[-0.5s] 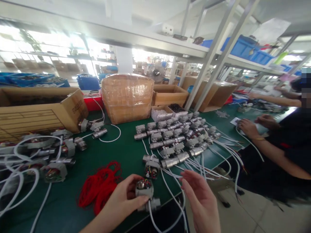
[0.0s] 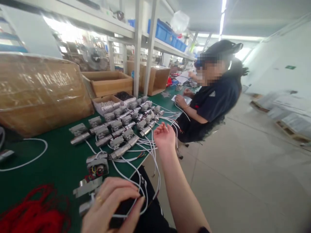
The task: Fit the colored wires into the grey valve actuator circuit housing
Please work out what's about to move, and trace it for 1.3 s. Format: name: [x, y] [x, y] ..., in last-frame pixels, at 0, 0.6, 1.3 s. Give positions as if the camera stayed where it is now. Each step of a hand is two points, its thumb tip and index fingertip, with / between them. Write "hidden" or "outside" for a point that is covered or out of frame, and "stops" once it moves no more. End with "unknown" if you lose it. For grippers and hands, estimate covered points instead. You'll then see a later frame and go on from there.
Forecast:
left hand: [134, 196]/[135, 200] [196, 198]/[195, 207] [192, 192]/[193, 199]

